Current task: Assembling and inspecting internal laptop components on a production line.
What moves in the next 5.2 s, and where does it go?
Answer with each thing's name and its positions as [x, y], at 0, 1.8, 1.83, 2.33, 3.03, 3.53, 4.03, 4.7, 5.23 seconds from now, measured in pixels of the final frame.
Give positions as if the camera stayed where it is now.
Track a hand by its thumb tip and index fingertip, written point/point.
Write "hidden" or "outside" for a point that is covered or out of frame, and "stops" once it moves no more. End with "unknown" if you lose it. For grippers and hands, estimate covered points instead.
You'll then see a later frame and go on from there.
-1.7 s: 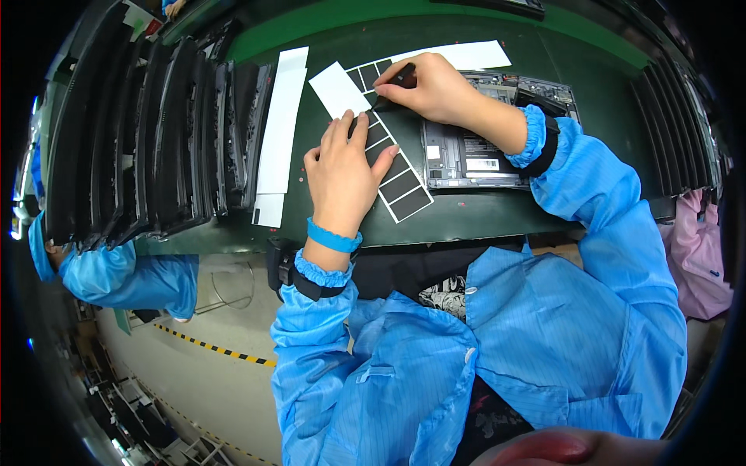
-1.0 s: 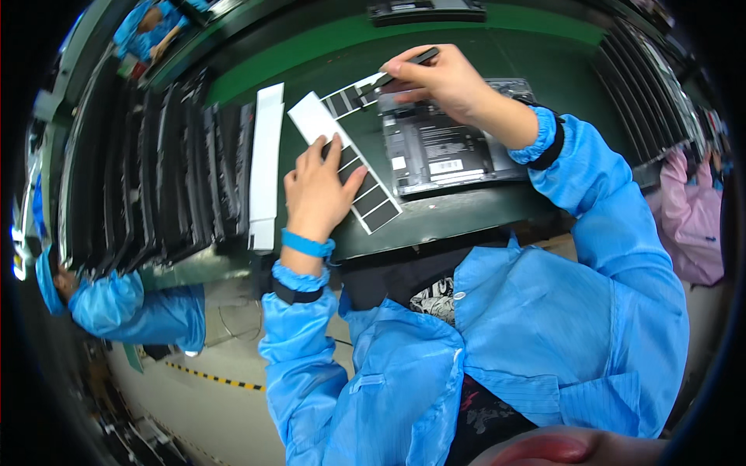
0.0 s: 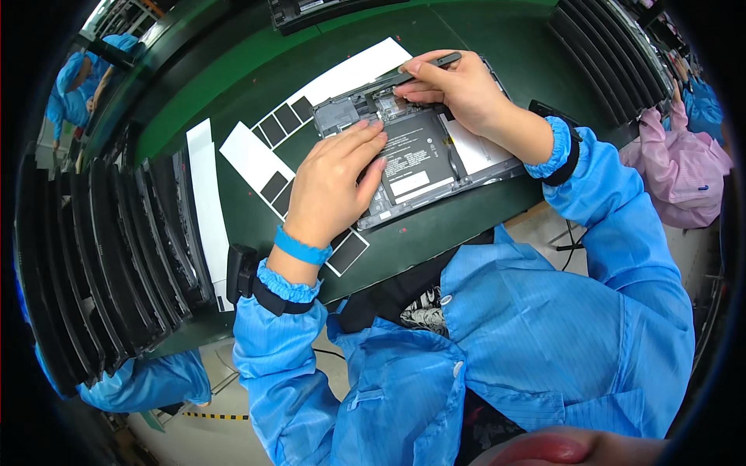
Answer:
black tweezers: [417, 72] [299, 131] [298, 132] [295, 138] [291, 159] [502, 49] [493, 66] stops
left hand: [379, 160]/[383, 138] [311, 196]/[273, 181] [311, 197]/[273, 182] [312, 199]/[273, 182] [311, 198]/[275, 180] [414, 155]/[393, 107] [485, 149]/[486, 121] [482, 150]/[486, 135] [482, 150]/[485, 135]
right hand: [411, 65]/[404, 70] [283, 146]/[290, 135] [283, 146]/[291, 135] [282, 147]/[291, 138] [280, 168]/[277, 158] [491, 43]/[480, 44] [489, 59]/[476, 62] [495, 55]/[483, 61] [490, 58]/[481, 64]

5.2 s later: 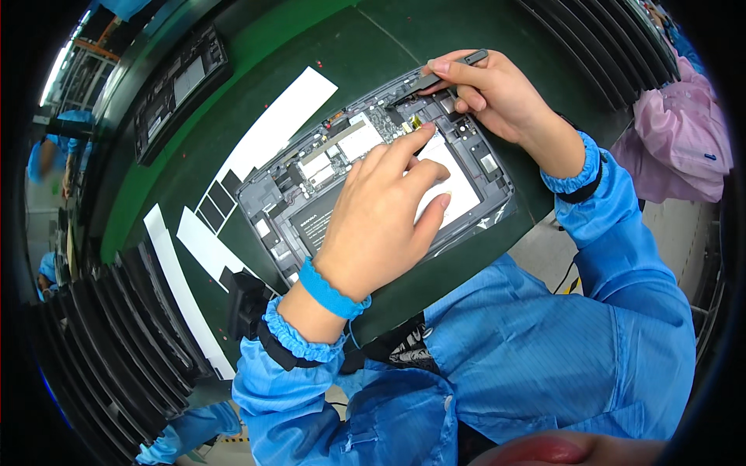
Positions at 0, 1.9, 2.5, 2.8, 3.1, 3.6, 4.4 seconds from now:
black tweezers: [441, 76] hidden hidden hidden hidden hidden [275, 116]
open laptop chassis: [373, 181] outside [225, 21] [225, 21] hidden hidden hidden
open laptop chassis: [182, 93] [182, 93] [138, 139] [150, 116] [202, 109] [349, 237] [349, 237]
white backing strip with black stickers: [217, 254] [217, 254] [217, 254] [241, 268] [209, 281] stops
left hand: [438, 197]/[440, 177] [304, 277]/[259, 250] [305, 278]/[258, 251] [295, 276]/[257, 250] [224, 302]/[199, 285] [279, 307]/[244, 287] [253, 184]/[243, 161]
right hand: [438, 64]/[429, 72] outside [188, 75]/[199, 56] [196, 28]/[199, 11] outside [425, 134]/[413, 95] [267, 122]/[272, 120]

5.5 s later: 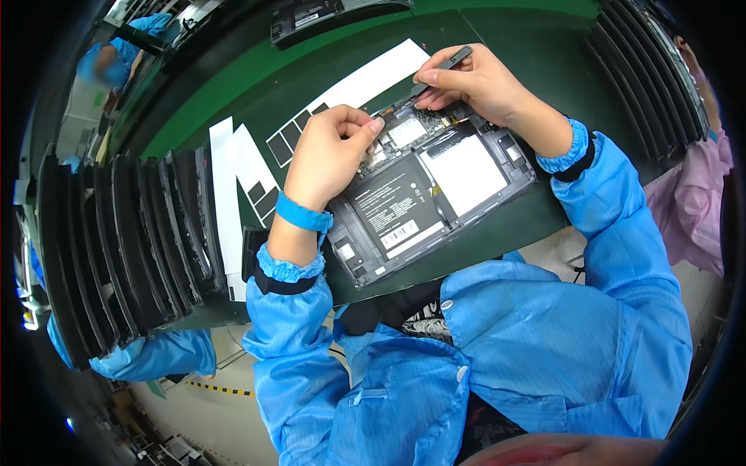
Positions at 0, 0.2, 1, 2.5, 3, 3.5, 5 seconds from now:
black tweezers: [434, 75] [433, 76] [431, 80] [340, 86] [270, 150] [271, 151] [386, 105]
left hand: [374, 123]/[368, 128] [379, 127]/[374, 135] [385, 119]/[371, 133] [289, 220]/[260, 200] [297, 201]/[257, 187] [300, 197]/[258, 186] [382, 220]/[366, 192]
right hand: [425, 75]/[417, 78] [421, 78]/[415, 81] [416, 85]/[413, 88] [317, 94]/[322, 96] [261, 161]/[269, 151] [261, 162]/[266, 152] [373, 109]/[371, 109]

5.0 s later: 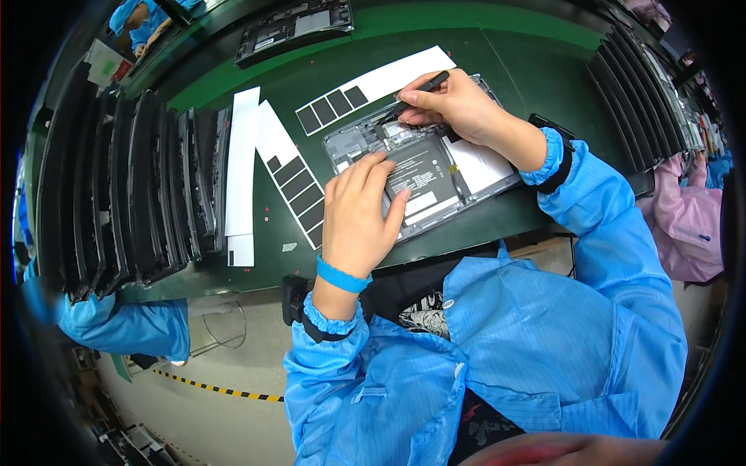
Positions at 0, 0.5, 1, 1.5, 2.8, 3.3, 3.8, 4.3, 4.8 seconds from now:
black tweezers: [416, 94] [417, 92] [294, 117] [289, 127] [489, 76] [491, 83] [491, 82] [488, 84] [500, 62]
left hand: [401, 193]/[390, 165] [424, 186]/[402, 146] [287, 171]/[256, 154] [305, 176]/[273, 155] [378, 156]/[380, 127] [473, 170]/[486, 143] [474, 165]/[487, 141] [473, 167]/[485, 136] [477, 165]/[483, 119]
right hand: [405, 95]/[401, 97] [404, 95]/[396, 94] [282, 125]/[293, 121] [279, 136]/[286, 129] [491, 68]/[478, 72] [488, 79]/[478, 81] [490, 78]/[480, 82] [487, 80]/[478, 82] [488, 61]/[477, 62]

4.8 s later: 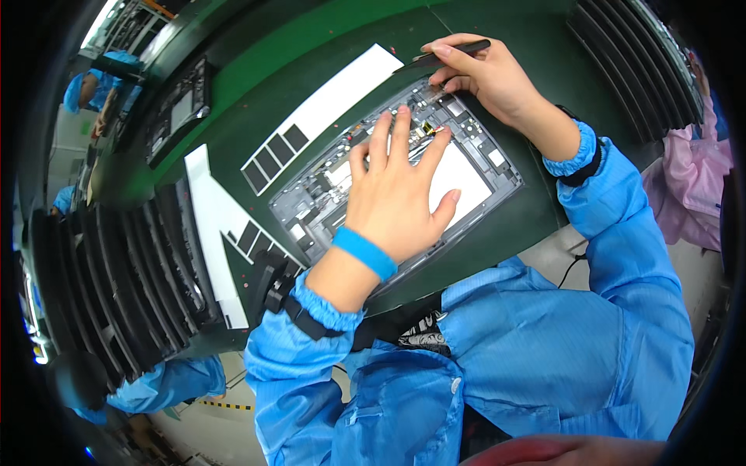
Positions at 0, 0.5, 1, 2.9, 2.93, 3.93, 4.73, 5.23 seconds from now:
black tweezers: [452, 51] hidden hidden hidden hidden [320, 91] [394, 78] [399, 91]
open laptop chassis: [396, 186] [391, 188] [316, 3] hidden hidden hidden hidden hidden
left hand: [446, 189]/[443, 132] [380, 302]/[337, 267] [177, 404]/[148, 396] [302, 226]/[287, 197] [294, 206]/[283, 183] [323, 165]/[301, 140] [302, 149]/[291, 140] [344, 156]/[338, 163]
right hand: [436, 55]/[424, 57] [472, 146]/[460, 105] outside [395, 59]/[384, 47] [357, 57]/[351, 56] [306, 98]/[314, 98] [374, 74]/[371, 78] [380, 96]/[377, 101]

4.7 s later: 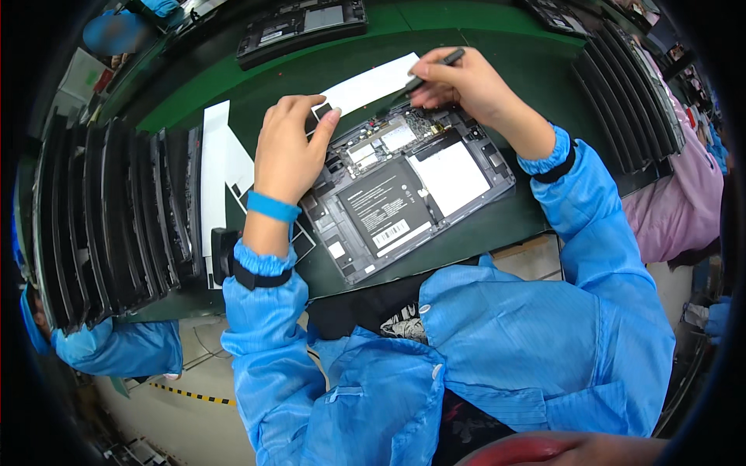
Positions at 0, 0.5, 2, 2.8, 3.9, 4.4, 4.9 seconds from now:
black tweezers: [429, 73] [431, 85] [422, 94] [436, 77] [428, 91] [429, 79] [248, 141]
left hand: [335, 115]/[323, 108] [371, 130]/[361, 138] [372, 131]/[353, 146] [347, 123]/[341, 126] [391, 168]/[379, 128] [293, 168]/[291, 157] [279, 202]/[223, 177]
right hand: [415, 66]/[408, 70] [416, 85]/[409, 90] [408, 98]/[406, 100] [428, 68]/[421, 74] [410, 94]/[408, 97] [418, 73]/[411, 80] [237, 153]/[249, 148]

